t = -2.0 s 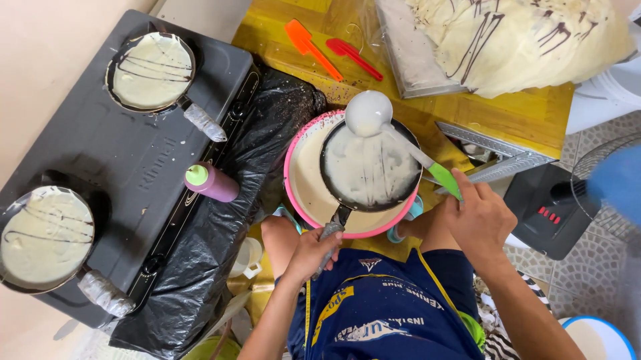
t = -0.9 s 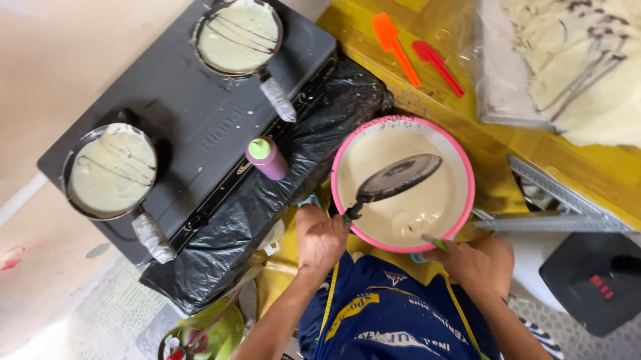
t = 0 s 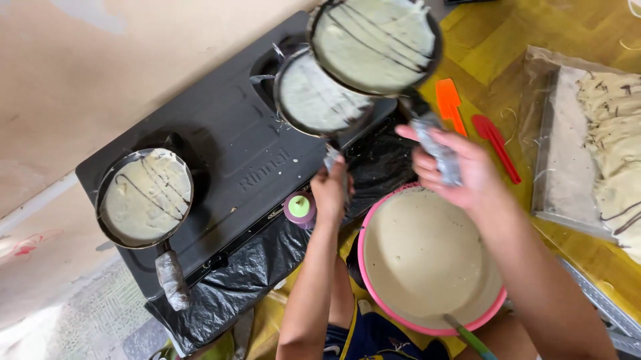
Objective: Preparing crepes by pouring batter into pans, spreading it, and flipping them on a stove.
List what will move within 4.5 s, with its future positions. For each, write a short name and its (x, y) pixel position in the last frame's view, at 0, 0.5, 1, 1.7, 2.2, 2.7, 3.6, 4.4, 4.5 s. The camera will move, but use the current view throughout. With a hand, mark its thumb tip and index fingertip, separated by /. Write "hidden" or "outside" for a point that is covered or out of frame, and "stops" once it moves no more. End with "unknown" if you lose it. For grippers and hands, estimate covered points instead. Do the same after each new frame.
small frying pan with wrapped handle: (322, 92) (300, 81) (297, 86) stops
small frying pan with wrapped handle: (375, 42) (598, 233) outside (362, 164) (218, 252) (435, 295) (195, 241) (401, 251) (404, 246)
ladle with green handle: (463, 333) (463, 333) (463, 333) (463, 333) (463, 333) (463, 333) hidden (478, 307) (508, 312)
squeeze bottle with green cap: (299, 210) (299, 210) (299, 210) (308, 212) (314, 214) (489, 303) (325, 225) (301, 214) (301, 214)
left hand: (340, 160)/(345, 171) (296, 134)/(322, 138) (351, 236)/(373, 250) (418, 316)/(400, 281) (244, 354)/outside (391, 353)/(380, 351) (247, 349)/outside (366, 308)/(346, 311) (364, 301)/(344, 299)
right hand: (430, 139)/(398, 133) (609, 354)/(577, 317) (631, 311)/outside (427, 282)/(401, 296) (299, 225)/(325, 195) (470, 336)/(488, 295) (312, 239)/(336, 203) (501, 321)/(501, 322) (534, 328)/(534, 330)

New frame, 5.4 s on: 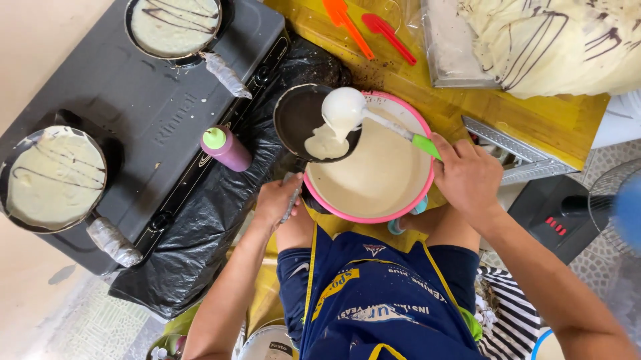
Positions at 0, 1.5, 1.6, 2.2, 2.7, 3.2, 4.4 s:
small frying pan with wrapped handle: (317, 123) (386, 145) (387, 145) (385, 145) (392, 153) (350, 141) (357, 148)
ladle with green handle: (389, 125) (442, 137) (433, 139) (440, 131) (419, 139) (439, 163) (407, 212)
left hand: (302, 176)/(301, 193) (352, 209)/(346, 218) (355, 211)/(350, 220) (348, 211)/(342, 223) (356, 217)/(353, 228) (325, 202)/(305, 204) (324, 206)/(321, 210)
right hand: (442, 158)/(432, 139) (484, 186)/(487, 163) (481, 184)/(482, 161) (488, 176)/(491, 155) (457, 182)/(459, 165) (467, 196)/(471, 183) (208, 245)/(204, 230)

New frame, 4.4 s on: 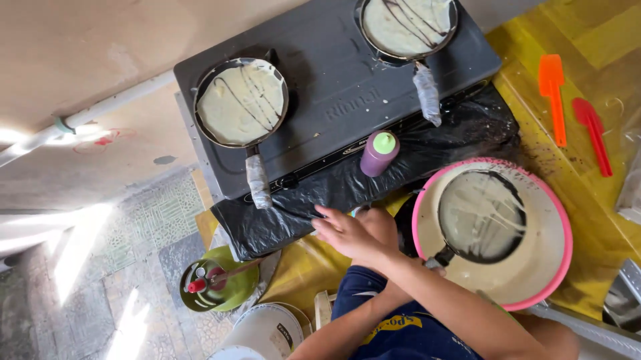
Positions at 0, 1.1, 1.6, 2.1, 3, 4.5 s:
small frying pan with wrapped handle: (482, 216) (246, 102) hidden hidden hidden (247, 109)
small frying pan with wrapped handle: (240, 102) (602, 203) outside outside outside (318, 92)
crepe with chocolate stripes: (240, 103) (600, 203) hidden hidden outside hidden
left hand: (412, 247)/(407, 249) (244, 160)/(247, 160) unknown
right hand: (319, 227)/(318, 210) (591, 322)/(565, 290) outside outside outside (441, 214)/(465, 180)

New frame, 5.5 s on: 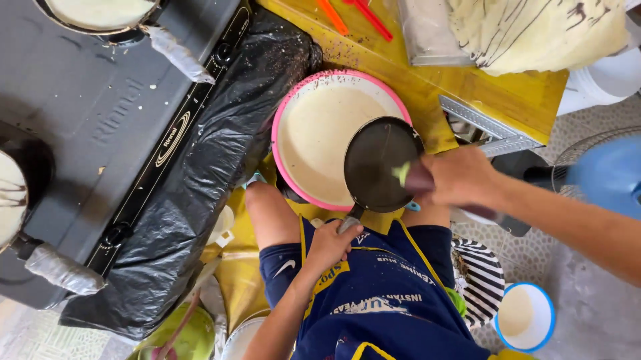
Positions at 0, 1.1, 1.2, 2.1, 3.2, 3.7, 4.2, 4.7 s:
small frying pan with wrapped handle: (384, 164) (167, 175) (231, 153) (319, 124) (323, 98) (376, 133) (387, 124) (334, 137)
ladle with green handle: hidden hidden hidden (406, 150) (372, 137) (401, 127) (405, 132) (412, 147)
squeeze bottle with green cap: (441, 187) (213, 143) (189, 138) stops
left hand: (361, 227)/(352, 238) (246, 268)/(247, 275) (267, 247)/(266, 260) (297, 185)/(279, 195) (326, 170)/(334, 183) (345, 194)/(335, 206) (353, 204)/(346, 212) (303, 203)/(284, 201)
right hand: (427, 195)/(429, 159) (261, 170)/(261, 137) (332, 183)/(335, 165) (464, 169)/(452, 151) (439, 167)/(421, 148) (443, 171)/(440, 147) (458, 178)/(455, 158) (442, 175)/(440, 160)

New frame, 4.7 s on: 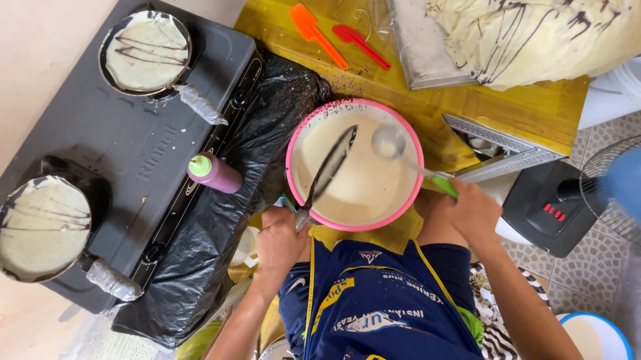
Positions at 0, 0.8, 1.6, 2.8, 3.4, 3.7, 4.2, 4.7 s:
small frying pan with wrapped handle: (146, 53) (146, 53) outside outside (187, 115) (101, 254) (318, 186) (366, 169)
small frying pan with wrapped handle: (334, 165) (346, 155) (207, 62) (152, 60) stops
ladle with green handle: (419, 169) (394, 211) (407, 211) stops
squeeze bottle with green cap: (215, 173) (215, 173) (215, 173) (215, 173) (215, 173) (211, 169) (369, 199) (443, 210)
left hand: (310, 226)/(293, 225) (291, 217)/(297, 220) (252, 127)/(259, 138) (223, 181)/(254, 165) (302, 199)/(290, 187) (210, 312)/(211, 320) (319, 257)/(317, 268) (353, 241)/(347, 256)
right hand: (448, 196)/(447, 181) (419, 229)/(396, 208) (206, 48)/(200, 58) outside (295, 177)/(283, 192) (211, 197)/(224, 147) (359, 217)/(366, 178) (412, 218)/(435, 192)

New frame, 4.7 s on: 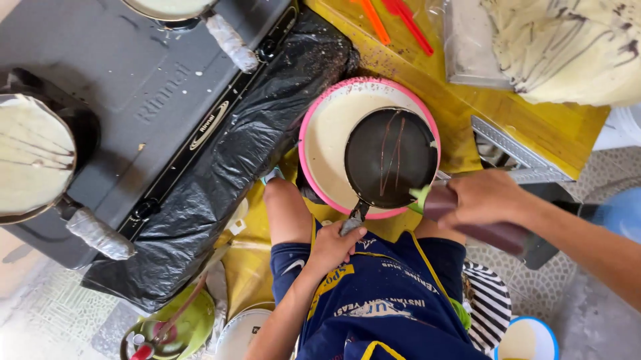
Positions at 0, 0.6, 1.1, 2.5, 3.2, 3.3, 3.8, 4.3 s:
small frying pan with wrapped handle: (392, 158) (103, 155) (311, 105) (539, 301) (322, 156) (323, 149) (337, 157) (349, 133)
ladle with green handle: (416, 207) (416, 207) (416, 207) (416, 207) (416, 207) (416, 207) (426, 166) (425, 161)
squeeze bottle with green cap: (469, 215) (226, 119) (222, 129) stops
red spatula: (409, 23) (409, 23) (393, 27) hidden (403, 21) (397, 17) stops
left hand: (362, 230)/(353, 244) (212, 252)/(227, 269) (302, 197)/(299, 207) (465, 282)/(444, 291) (310, 231)/(310, 251) (311, 222)/(310, 245) (314, 219)/(300, 234) (319, 184)/(303, 198)
right hand: (433, 218)/(456, 195) (222, 145)/(229, 102) (406, 50)/(403, 28) (463, 326)/(458, 329) (390, 74)/(409, 52) (389, 131)/(400, 113) (447, 180)/(446, 181) (473, 188)/(469, 169)

